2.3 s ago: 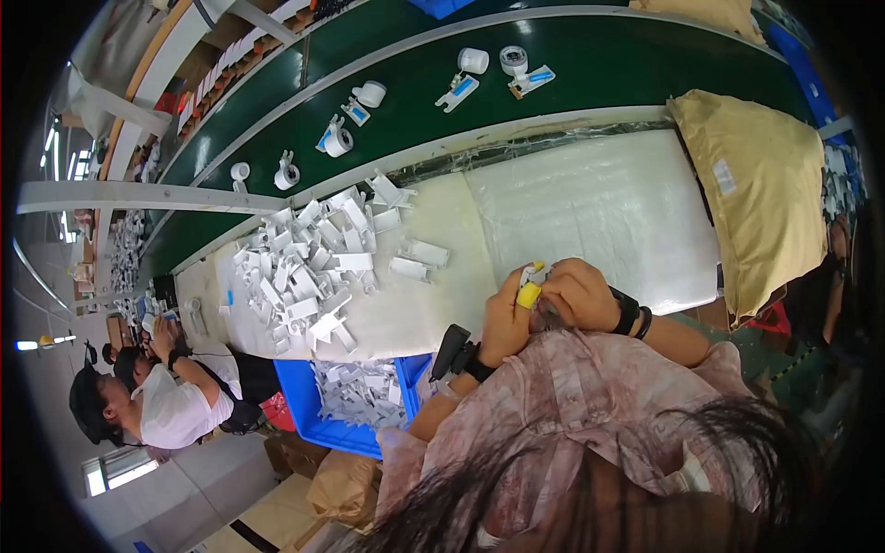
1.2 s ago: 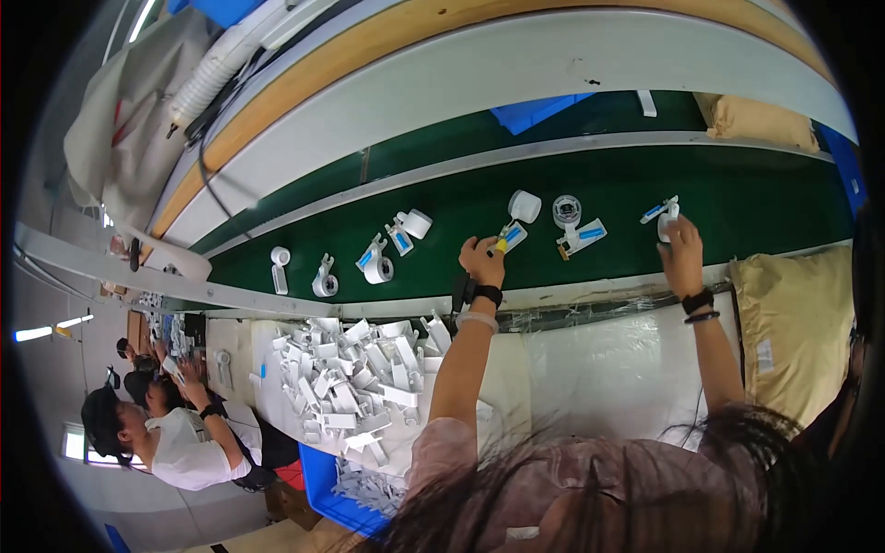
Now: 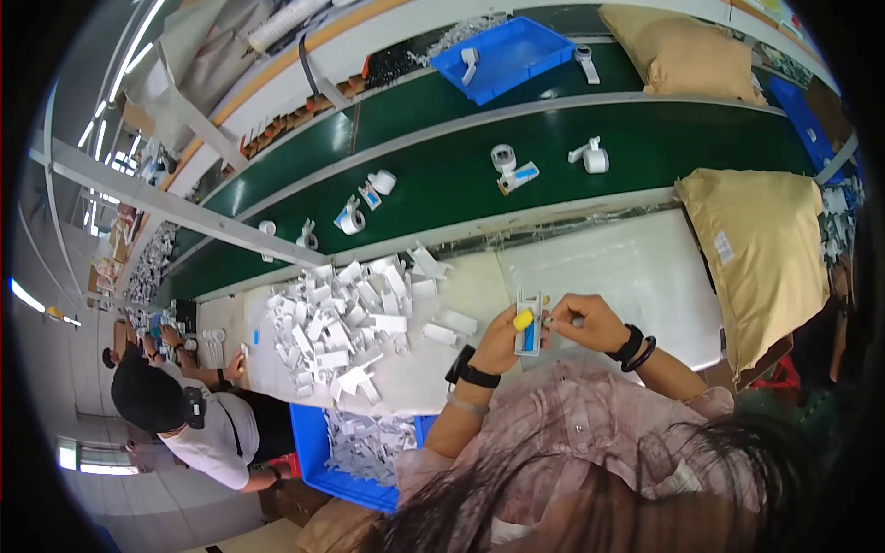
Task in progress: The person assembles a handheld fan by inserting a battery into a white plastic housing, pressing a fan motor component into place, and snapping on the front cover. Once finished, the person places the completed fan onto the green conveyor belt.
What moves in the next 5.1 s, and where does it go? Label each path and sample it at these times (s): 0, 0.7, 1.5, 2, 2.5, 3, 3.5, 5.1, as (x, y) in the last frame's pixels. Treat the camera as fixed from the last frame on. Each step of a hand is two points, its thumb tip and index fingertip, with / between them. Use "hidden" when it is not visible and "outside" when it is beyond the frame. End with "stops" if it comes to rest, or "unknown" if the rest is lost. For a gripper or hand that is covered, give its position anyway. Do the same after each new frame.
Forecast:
white handheld fan with blue battery: (530, 324) (545, 330) (552, 333) (552, 333) (551, 331) (550, 326) (547, 325) (541, 318)
left hand: (525, 309)/(541, 305) (539, 338)/(544, 313) (544, 347)/(549, 317) (543, 347)/(550, 322) (545, 346)/(550, 322) (548, 335)/(547, 314) (545, 333)/(548, 318) (543, 329)/(547, 316)

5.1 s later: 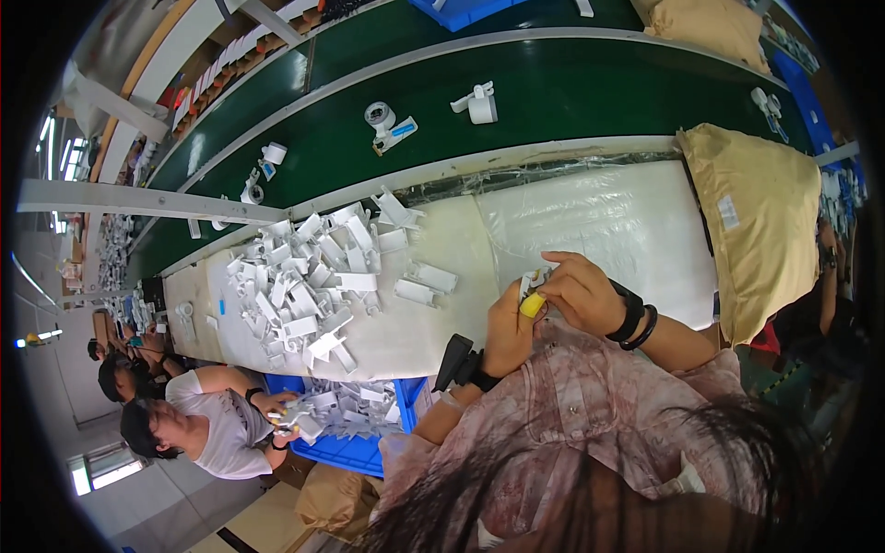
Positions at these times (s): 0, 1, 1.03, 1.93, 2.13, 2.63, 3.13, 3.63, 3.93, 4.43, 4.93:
white handheld fan with blue battery: (536, 286) (548, 328) (548, 330) (554, 348) (546, 330) (535, 187) (491, 86) (468, 102) stops
white handheld fan with blue battery: (387, 126) (387, 126) (387, 126) (387, 126) (387, 126) (387, 126) (312, 124) (312, 132) (309, 116) (482, 249) (631, 538)
left hand: (534, 293)/(538, 276) (552, 329)/(537, 284) (552, 330)/(537, 285) (548, 331)/(545, 300) (541, 321)/(539, 292) (418, 223)/(417, 206) (343, 172)/(330, 174) (338, 169)/(332, 165) (342, 162)/(341, 153) (502, 257)/(511, 239) (519, 305)/(525, 264)
right hand: (546, 293)/(549, 292) (561, 329)/(561, 328) (561, 329)/(561, 329) (562, 337)/(563, 340) (553, 326)/(553, 323) (552, 184)/(549, 181) (537, 115)/(529, 105) (543, 190)/(538, 183) (545, 210)/(539, 203) (519, 261)/(511, 241) (538, 319)/(529, 324)

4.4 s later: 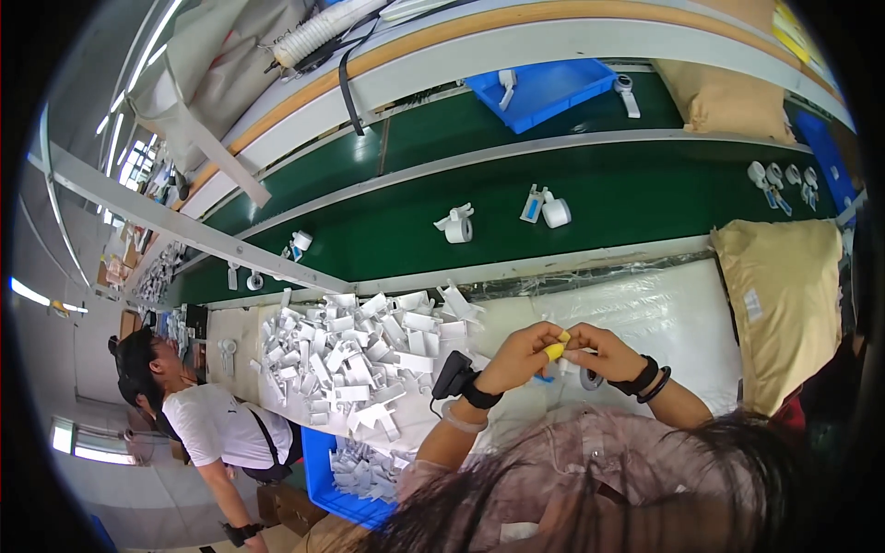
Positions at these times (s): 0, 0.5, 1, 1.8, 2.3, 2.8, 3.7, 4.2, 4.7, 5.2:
white handheld fan with blue battery: (571, 368) (651, 545) outside (604, 521) (599, 515) (597, 504) (595, 483) (593, 477) (593, 477) (604, 487)
left hand: (554, 355)/(562, 339) (564, 397)/(572, 362) (570, 405)/(571, 375) (567, 401)/(575, 384) (568, 421)/(574, 391) (565, 427)/(577, 394) (579, 417)/(572, 388) (574, 415)/(570, 383) (572, 415)/(573, 387) (554, 405)/(568, 384)
right hand: (568, 359)/(562, 341) (579, 409)/(571, 413) (597, 398)/(585, 407) (592, 401)/(597, 397) (589, 417)/(590, 414) (590, 415)/(590, 413) (589, 414)/(591, 411) (590, 415)/(592, 413) (589, 418)/(590, 416) (590, 423)/(592, 376)

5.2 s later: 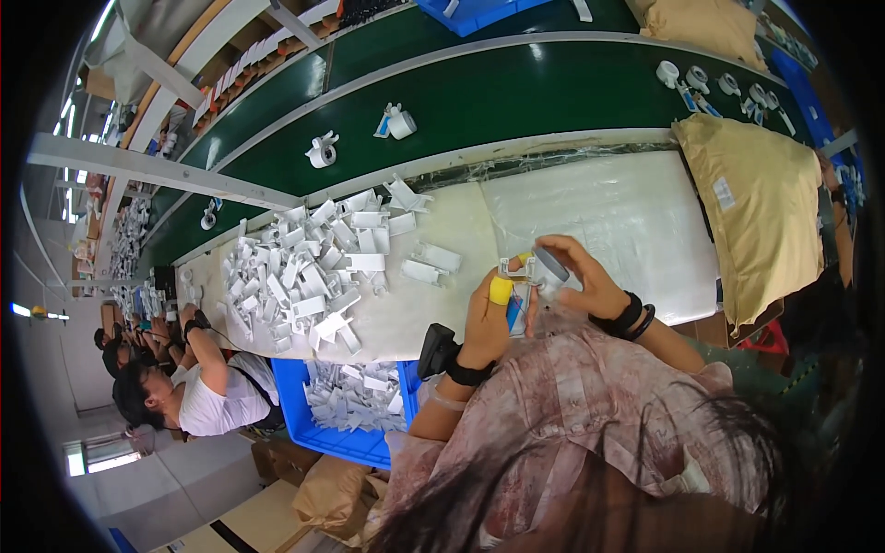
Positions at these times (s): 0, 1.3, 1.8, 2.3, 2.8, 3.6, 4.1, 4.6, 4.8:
white handheld fan with blue battery: (532, 282) (530, 281) (507, 275) (476, 254) (473, 259) (464, 263) (454, 264) stops
left hand: (505, 278)/(520, 258) (502, 285)/(532, 276) (506, 248)/(518, 237) (468, 232)/(464, 217) (471, 242)/(456, 227) (453, 246)/(441, 228) (440, 249)/(425, 230) (436, 252)/(422, 232) (443, 253)/(422, 235)
right hand: (550, 301)/(545, 247) (542, 250)/(517, 233) (496, 239)/(489, 238) (530, 264)/(511, 248) (506, 317)/(495, 265) (523, 289)/(523, 280) (522, 302)/(509, 287) stops

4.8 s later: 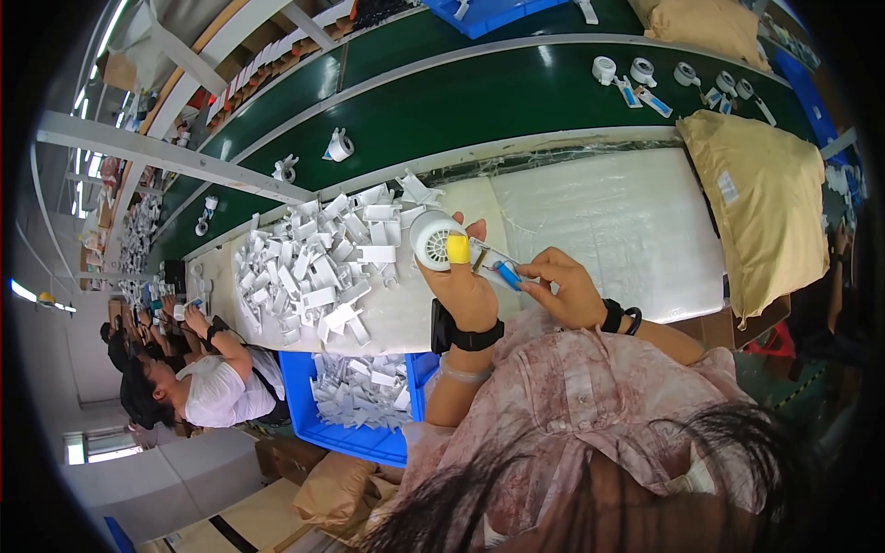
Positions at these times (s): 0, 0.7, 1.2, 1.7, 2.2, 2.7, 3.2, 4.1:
white handheld fan with blue battery: (463, 252) (465, 252) (447, 257) (392, 302) (397, 286) (426, 263) (442, 249) (446, 241)
white plastic handle cover: hidden hidden hidden (446, 250) (482, 233) (498, 248) (476, 256) (480, 256)
left hand: (454, 237)/(434, 221) (459, 240)/(435, 226) (430, 244)/(422, 230) (367, 293)/(364, 284) (381, 276)/(377, 270) (411, 251)/(406, 243) (432, 238)/(424, 229) (458, 242)/(420, 221)
right hand: (526, 291)/(519, 270) (524, 293)/(515, 277) (522, 283)/(517, 277) (466, 264)/(461, 240) (495, 238)/(493, 237) (512, 245)/(499, 249) (488, 275)/(489, 243) (494, 267)/(487, 260)

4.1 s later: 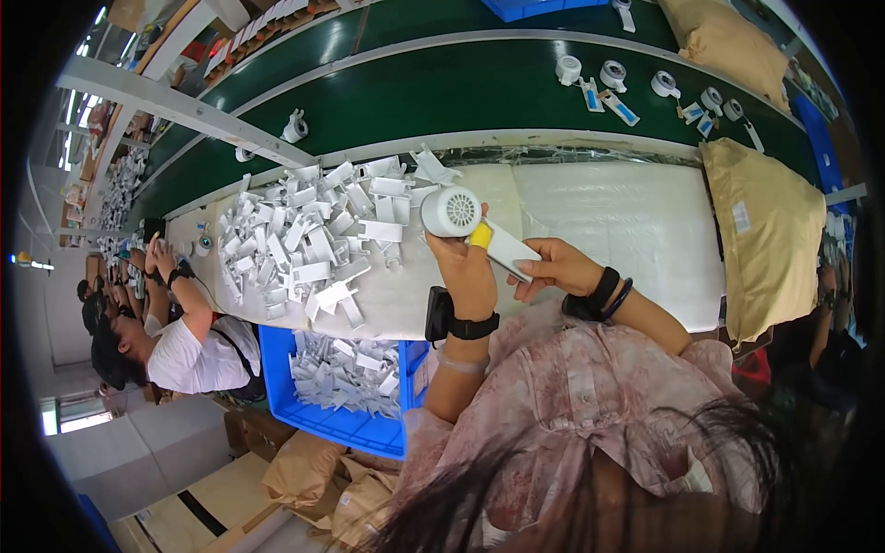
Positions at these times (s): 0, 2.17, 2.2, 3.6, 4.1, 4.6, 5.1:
white handheld fan with blue battery: (476, 229) (412, 81) stops
white handheld fan with blue battery: (577, 80) (537, 54) (539, 54) (653, 297) (651, 284) (639, 246) (653, 251)
white plastic handle cover: (509, 250) (405, 97) stops
left hand: (485, 232)/(445, 203) (501, 198)/(501, 184) (502, 200)/(504, 183) (573, 292)/(576, 257) (560, 261)/(570, 245) (552, 261)/(560, 229) (567, 274)/(576, 251)
right hand: (519, 262)/(507, 253) (550, 106)/(547, 105) (550, 107)/(548, 106) (588, 303)/(574, 301) (586, 297)/(582, 293) (592, 257)/(593, 249) (591, 270)/(596, 262)

